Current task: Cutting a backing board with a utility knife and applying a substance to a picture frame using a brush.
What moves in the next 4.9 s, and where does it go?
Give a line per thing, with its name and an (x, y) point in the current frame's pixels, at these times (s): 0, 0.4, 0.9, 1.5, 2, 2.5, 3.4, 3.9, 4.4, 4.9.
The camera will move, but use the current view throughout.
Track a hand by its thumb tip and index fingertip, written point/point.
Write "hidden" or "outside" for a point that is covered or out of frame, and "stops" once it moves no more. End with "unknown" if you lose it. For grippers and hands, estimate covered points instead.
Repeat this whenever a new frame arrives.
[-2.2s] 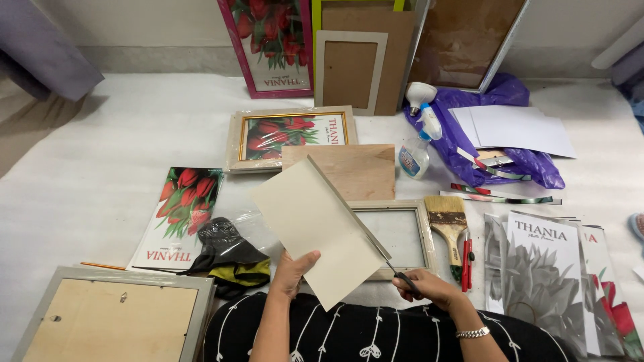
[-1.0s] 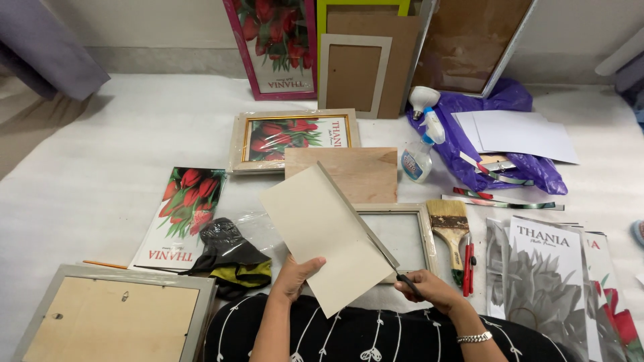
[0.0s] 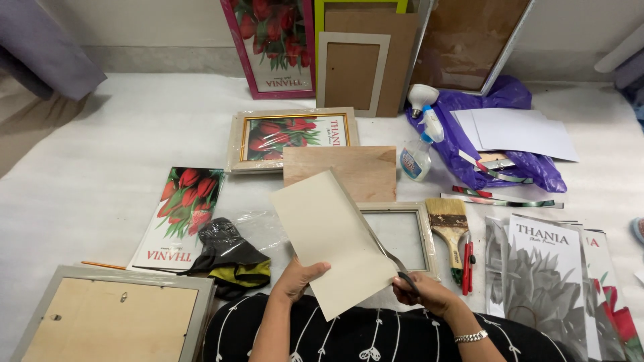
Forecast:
tulip-print card with cream back: (332, 243) (335, 244) (332, 243) (336, 239) (335, 240) (339, 243) (341, 247) (348, 253) (351, 261) (353, 269)
left hand: (327, 268)/(321, 248) (325, 267)/(322, 253) (322, 263)/(320, 251) (327, 268)/(322, 250) (326, 269)/(321, 247) (329, 272)/(325, 254) (332, 277)/(329, 266) (336, 281)/(334, 266) (339, 286)/(336, 269) (334, 268)/(327, 254)
right hand: (394, 277)/(401, 290) (402, 274)/(399, 289) (399, 283)/(404, 298) (392, 277)/(398, 290) (390, 278)/(400, 291) (389, 283)/(395, 288) stops

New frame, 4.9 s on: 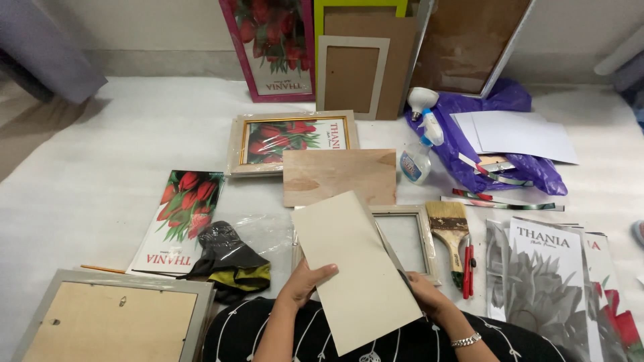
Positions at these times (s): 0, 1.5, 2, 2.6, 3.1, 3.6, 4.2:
tulip-print card with cream back: (354, 271) (357, 276) (360, 282) (361, 287) (361, 289) stops
left hand: (335, 270)/(328, 257) (338, 283)/(332, 264) (339, 289)/(339, 270) (341, 292)/(337, 269) (341, 292)/(339, 274) stops

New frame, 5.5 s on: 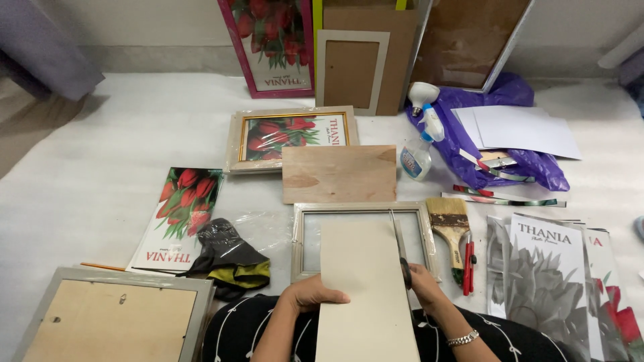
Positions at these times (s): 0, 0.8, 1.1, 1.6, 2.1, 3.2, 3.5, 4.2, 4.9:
tulip-print card with cream back: (364, 297) (367, 298) (361, 277) (351, 263) (351, 264) (332, 254) (325, 243) (393, 222) (303, 260)
black-handled scissors: (402, 257) (411, 262) (435, 245) (528, 205) (579, 157) (478, 255) (480, 258) (484, 269) (484, 269)
thin card offcut strip: hidden (413, 298) (425, 279) (518, 199) (512, 185) (492, 198) stops
left hand: (344, 301)/(348, 282) (346, 307)/(351, 287) (342, 280)/(338, 264) (335, 270)/(328, 256) (335, 271)/(326, 256) (318, 258)/(317, 249) (312, 257)/(308, 242) (352, 270)/(346, 253) (298, 288)/(291, 263)
right hand: (393, 265)/(397, 279) (400, 267)/(402, 275) (425, 243)/(427, 262) (535, 181)/(528, 201) (550, 163)/(558, 180) (483, 279)/(492, 273) (462, 246)/(469, 250) (447, 270)/(446, 253) (351, 295)/(342, 267)

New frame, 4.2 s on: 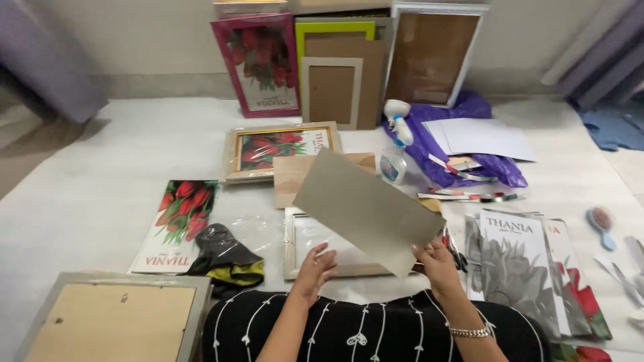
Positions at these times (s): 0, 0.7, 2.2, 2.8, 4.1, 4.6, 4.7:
tulip-print card with cream back: (367, 211) (288, 247) (177, 224) stops
wide wooden paintbrush: (433, 209) (433, 209) (433, 209) (422, 223) (446, 228) (407, 204) (407, 199)
left hand: (333, 254)/(329, 244) (285, 271)/(279, 252) (258, 249)/(267, 249) (282, 275)/(272, 257) (282, 269)/(274, 253) (277, 259)/(257, 247) (277, 258)/(255, 246)
right hand: (415, 250)/(415, 237) (331, 271)/(324, 251) (301, 232)/(297, 235) (424, 242)/(427, 242) (449, 228)/(453, 221) (402, 211)/(405, 200) (403, 204)/(405, 196)

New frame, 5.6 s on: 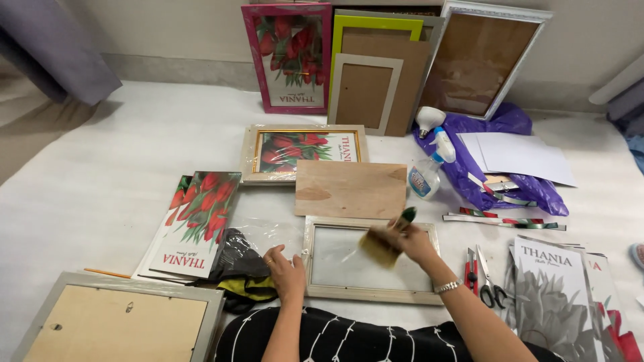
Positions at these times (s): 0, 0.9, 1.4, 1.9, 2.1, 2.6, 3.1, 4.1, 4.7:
wide wooden paintbrush: (388, 238) (344, 262) (333, 258) (335, 228) (329, 243) (319, 224) (417, 231) (439, 225) (443, 214)
left hand: (295, 257)/(281, 248) (295, 256)/(284, 248) (296, 255)/(288, 247) (294, 253)/(288, 246) (295, 253)/(290, 246) (301, 258)/(295, 246) (306, 264)/(295, 252) (307, 268)/(300, 255) (309, 266)/(303, 255)
right hand: (380, 234)/(388, 232) (346, 256)/(343, 249) (334, 247)/(336, 248) (333, 219)/(342, 222) (328, 235)/(335, 234) (328, 234)/(324, 223) (434, 238)/(423, 223) (443, 233)/(442, 226) (435, 213)/(443, 215)

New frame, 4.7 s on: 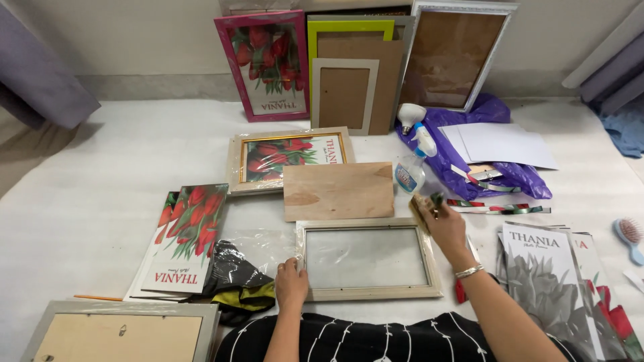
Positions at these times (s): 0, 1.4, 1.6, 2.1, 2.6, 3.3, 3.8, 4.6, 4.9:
wide wooden paintbrush: (427, 209) (326, 261) (317, 215) (364, 230) (362, 237) (414, 228) (374, 248) (370, 264) (439, 249)
left hand: (302, 272)/(295, 262) (285, 262)/(280, 258) (284, 262)/(279, 258) (291, 266)/(290, 262) (295, 266)/(293, 260) (293, 267)/(293, 261) stops
right hand: (420, 208)/(428, 210) (320, 257)/(323, 249) (317, 223)/(320, 217) (361, 225)/(372, 222) (365, 240)/(370, 234) (404, 233)/(410, 227) (377, 247)/(384, 251) (364, 261)/(374, 258) (427, 251)/(434, 247)

